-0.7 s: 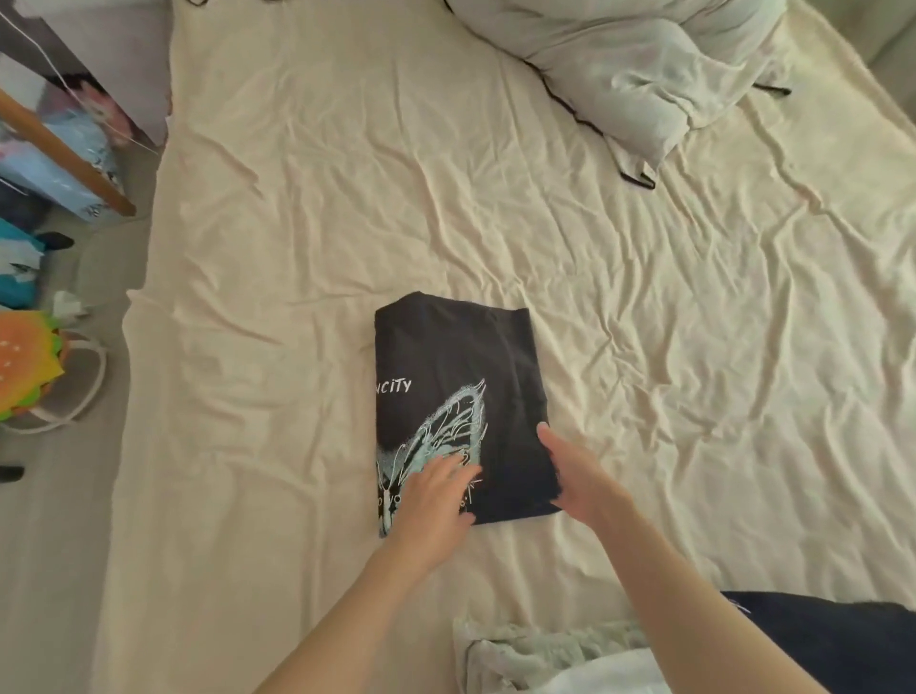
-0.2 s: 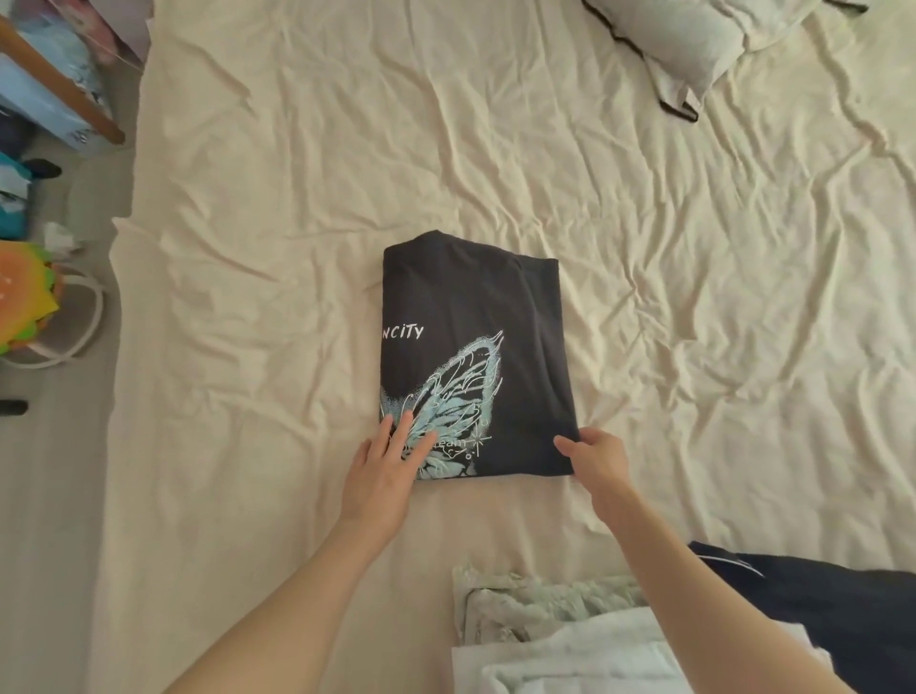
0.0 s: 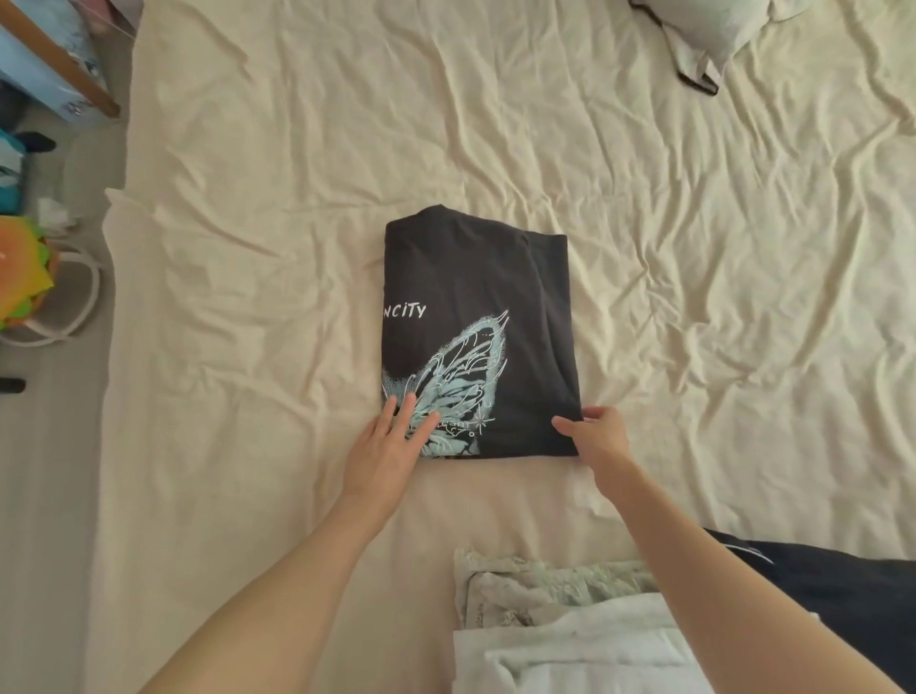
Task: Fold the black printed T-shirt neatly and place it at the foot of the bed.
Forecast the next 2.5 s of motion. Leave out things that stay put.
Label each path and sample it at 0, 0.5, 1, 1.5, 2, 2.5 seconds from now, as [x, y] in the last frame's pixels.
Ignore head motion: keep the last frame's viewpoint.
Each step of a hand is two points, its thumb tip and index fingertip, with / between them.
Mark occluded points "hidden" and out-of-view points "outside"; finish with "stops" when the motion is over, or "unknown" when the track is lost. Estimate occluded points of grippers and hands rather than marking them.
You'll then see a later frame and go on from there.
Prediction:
black T-shirt with butterfly print: [479, 338] [480, 403] [477, 338] [473, 344] [502, 467] outside
left hand: [391, 444]/[434, 396] [392, 493]/[401, 499] [436, 326]/[443, 282] [390, 347]/[383, 349] [362, 464]/[361, 456] outside
right hand: [554, 422]/[569, 419] [585, 492]/[595, 486] [509, 330]/[523, 287] [541, 342]/[550, 349] [623, 481]/[613, 454] outside

